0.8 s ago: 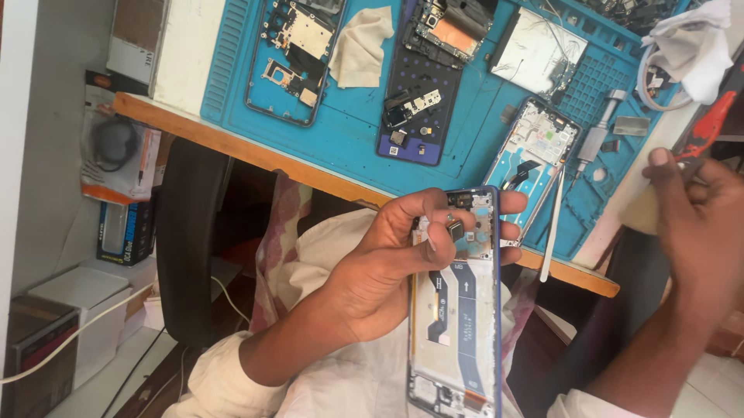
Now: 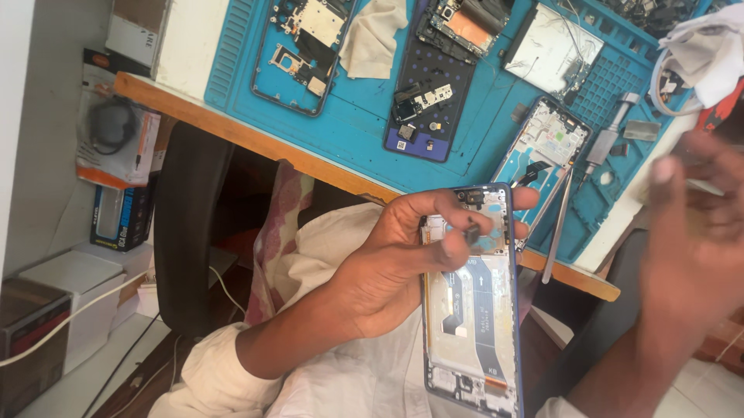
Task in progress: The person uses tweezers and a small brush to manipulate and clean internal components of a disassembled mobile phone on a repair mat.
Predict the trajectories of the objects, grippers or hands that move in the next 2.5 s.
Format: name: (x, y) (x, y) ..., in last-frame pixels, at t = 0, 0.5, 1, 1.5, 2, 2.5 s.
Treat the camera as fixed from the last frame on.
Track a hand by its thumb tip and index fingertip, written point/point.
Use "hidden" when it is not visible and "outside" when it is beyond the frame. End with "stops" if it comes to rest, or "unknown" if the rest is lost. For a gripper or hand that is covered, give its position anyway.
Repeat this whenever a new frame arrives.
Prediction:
blue-edged phone frame with black ribbon cables: (470, 302) (454, 287) (451, 281) (410, 257) (370, 232) (389, 227)
small black phone component: (472, 233) (497, 245) (495, 246) (485, 145) (438, 145) hidden
left hand: (464, 244)/(467, 231) (472, 252)/(478, 250) (476, 260)/(481, 250) (418, 225)/(424, 219) (349, 168)/(386, 161) (289, 127)/(353, 51)
right hand: (651, 177)/(686, 157) (494, 244)/(517, 224) (506, 232)/(520, 224) (491, 151)/(500, 137) (454, 155)/(452, 135) (474, 162)/(472, 149)

